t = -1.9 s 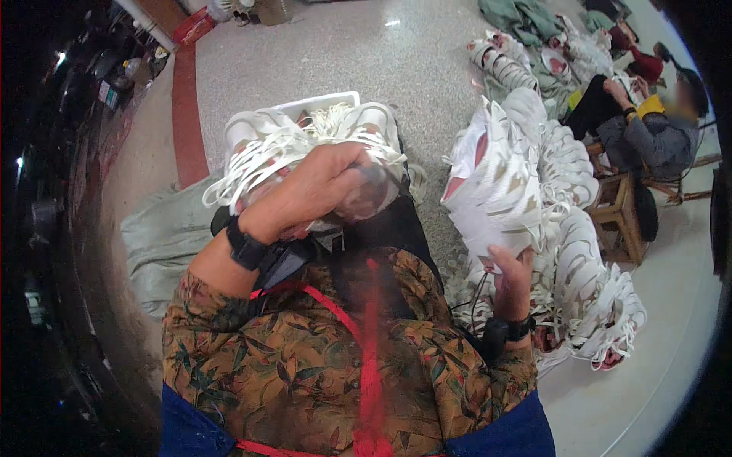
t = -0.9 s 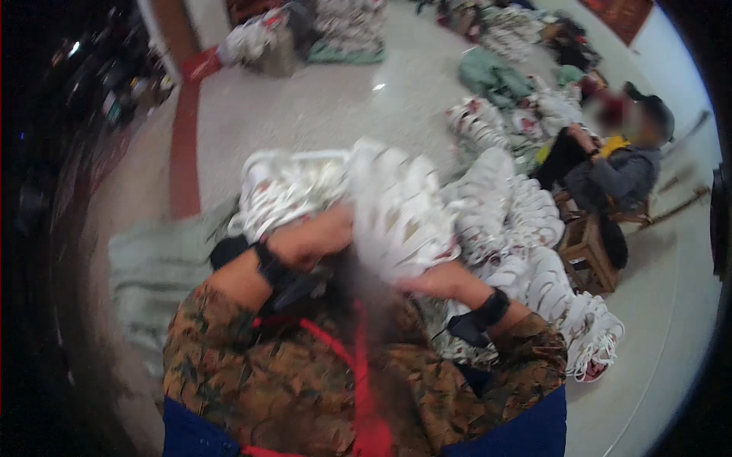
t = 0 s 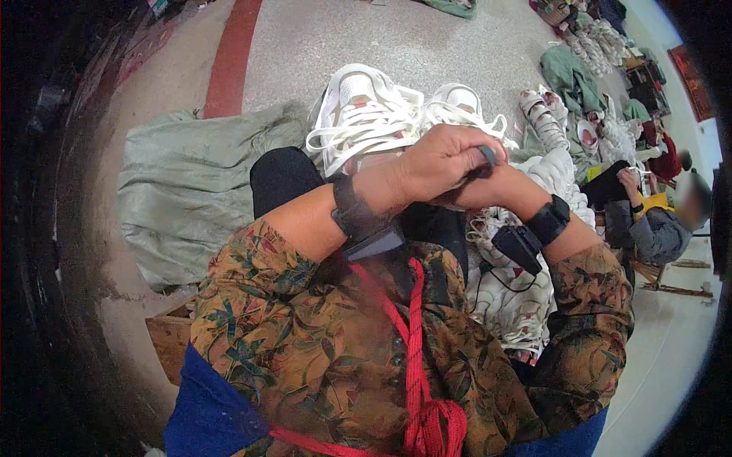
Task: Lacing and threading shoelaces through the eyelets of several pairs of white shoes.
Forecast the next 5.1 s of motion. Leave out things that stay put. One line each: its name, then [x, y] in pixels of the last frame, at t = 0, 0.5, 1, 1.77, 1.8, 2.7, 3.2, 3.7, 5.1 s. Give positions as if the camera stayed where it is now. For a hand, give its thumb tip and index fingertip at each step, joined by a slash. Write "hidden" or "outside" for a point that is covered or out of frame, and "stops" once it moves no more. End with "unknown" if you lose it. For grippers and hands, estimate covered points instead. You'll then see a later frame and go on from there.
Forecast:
stack of white laced shoe uppers: [455, 114] [464, 141] [483, 159] [478, 143] [478, 143] [479, 151] [443, 201] [445, 189] [471, 244]
small bunch of white shoe uppers: hidden hidden [456, 196] [440, 193] [440, 193] [561, 191] [510, 160] [506, 142] hidden
gray shoelace: [486, 155] [506, 162] [474, 151] [440, 183] [440, 182] [493, 155] [467, 142] [440, 130] [529, 236]
left hand: [494, 154]/[504, 160] [493, 172]/[499, 176] [470, 146]/[442, 169] [442, 129]/[415, 144] [442, 129]/[415, 143] [491, 153]/[484, 169] [476, 191]/[492, 187] [455, 119]/[469, 123] [611, 216]/[537, 243]
right hand: [438, 195]/[434, 185] [538, 150]/[547, 183] [474, 205]/[475, 211] [413, 227]/[414, 217] [411, 226]/[413, 215] [566, 220]/[565, 221] [512, 258]/[502, 200] [519, 209]/[518, 214] [527, 268]/[568, 158]

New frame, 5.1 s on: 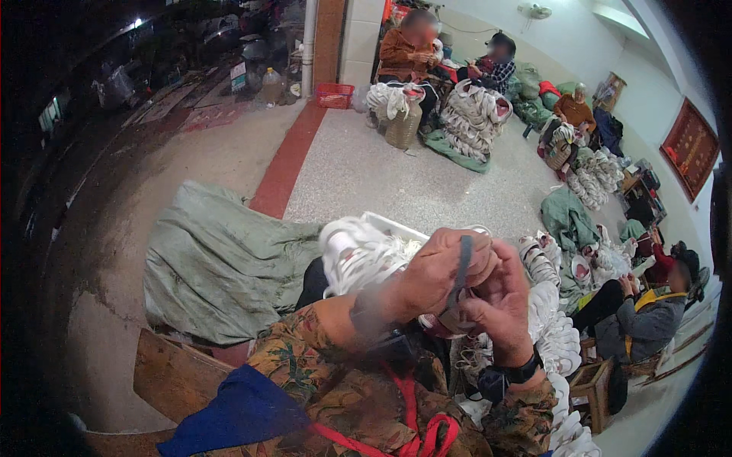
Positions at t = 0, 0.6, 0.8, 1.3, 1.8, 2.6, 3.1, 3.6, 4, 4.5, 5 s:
stack of white laced shoe uppers: [446, 320] [461, 271] [455, 272] [460, 268] [454, 274] [456, 292] stops
stack of white laced shoe uppers: [357, 254] [327, 276] [363, 299] [348, 287] stops
gray shoelace: [461, 274] [406, 304] [389, 284] [401, 364] [353, 340] [377, 309] [386, 297] [415, 310] [345, 311] [365, 300] [417, 327]
left hand: [482, 248]/[461, 271] [409, 289]/[411, 304] [370, 275]/[361, 283] [385, 444]/[381, 439] [170, 381]/[138, 326] [405, 280]/[410, 276] [376, 245]/[380, 259] [380, 227]/[371, 246] [386, 294]/[370, 299] [368, 274]/[360, 288] [417, 363]/[424, 344]
right hand: [468, 300]/[485, 246] [413, 314]/[428, 300] [423, 310]/[424, 299] [422, 310]/[415, 311] [422, 328]/[415, 322] [416, 306]/[422, 304] [413, 289]/[410, 285] [447, 332]/[438, 334] [375, 329]/[374, 321] [385, 321]/[386, 312] [398, 328]/[396, 323]

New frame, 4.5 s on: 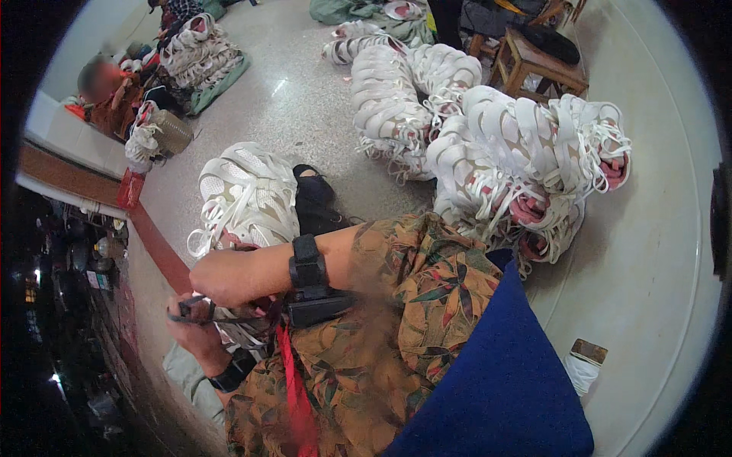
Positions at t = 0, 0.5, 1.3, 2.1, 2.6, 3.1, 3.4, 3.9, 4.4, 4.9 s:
gray shoelace: [197, 311] [206, 294] hidden [240, 284] [240, 279] [243, 276] [247, 273] [234, 275] [240, 273] [220, 287]
left hand: [176, 298]/[189, 308] [201, 339]/[198, 314] [223, 278]/[215, 254] [223, 272]/[220, 254] [221, 265]/[218, 260] [217, 269]/[218, 268] [219, 266]/[220, 267] [213, 277]/[214, 271] [203, 274]/[208, 267] [185, 277]/[191, 281]
right hand: [222, 300]/[217, 293] [222, 299]/[222, 294] [249, 293]/[221, 286] [226, 259]/[217, 256] [248, 275]/[235, 271] [271, 281]/[256, 278] [282, 280]/[268, 279] [240, 245]/[243, 243] [245, 296]/[239, 273] [255, 276]/[245, 272]

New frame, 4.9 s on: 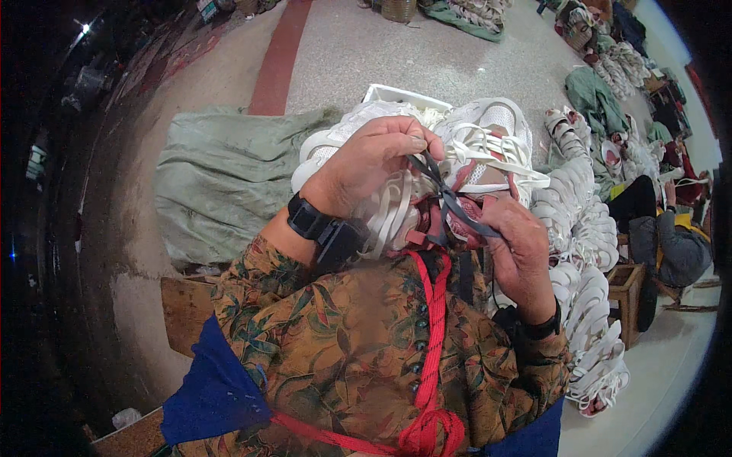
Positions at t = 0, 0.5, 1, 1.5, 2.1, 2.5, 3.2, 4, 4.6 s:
stack of white laced shoe uppers: [486, 158] [486, 158] [486, 158] [479, 167] [644, 207] [621, 288] [623, 279] [618, 284] [614, 299]
stack of white laced shoe uppers: [355, 171] [355, 171] [355, 171] [382, 168] [575, 137] [584, 244] [588, 230] [590, 238] [590, 238]
gray shoelace: [446, 197] [450, 202] [451, 204] [473, 206] [658, 233] [603, 282] [600, 272] [602, 281] [602, 281]
tied bundle of white shoe uppers: [589, 331] [589, 331] [589, 331] [589, 331] [589, 331] [559, 369] [540, 391] [561, 367] [549, 346]
left hand: [421, 140]/[418, 149] [437, 142]/[420, 151] [438, 132]/[429, 145] [313, 155]/[325, 148] [457, 78]/[482, 98] [561, 235]/[565, 217] [563, 217]/[560, 204] [504, 164]/[500, 161] [537, 158]/[530, 158]
right hand: [487, 236]/[489, 227] [503, 244]/[489, 242] [512, 259]/[508, 273] [526, 185]/[523, 170] [635, 243]/[651, 224] [586, 361]/[594, 358] [534, 399]/[534, 397] [563, 368]/[562, 373] [640, 316]/[627, 328]

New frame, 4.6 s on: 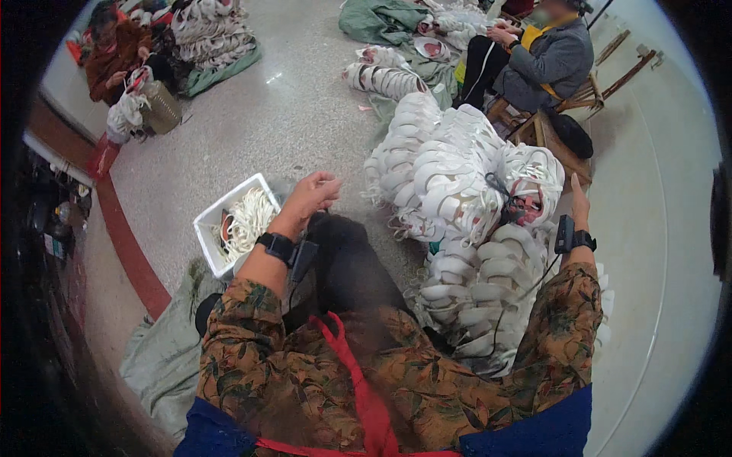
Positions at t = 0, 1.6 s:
stack of white laced shoe uppers: [533, 183] [490, 152]
stack of white laced shoe uppers: [460, 171] [422, 165]
gray shoelace: [503, 197] [473, 206]
left hand: [338, 182]/[336, 181] [413, 184]/[389, 169]
right hand: [572, 175]/[568, 190] [523, 194]/[527, 182]

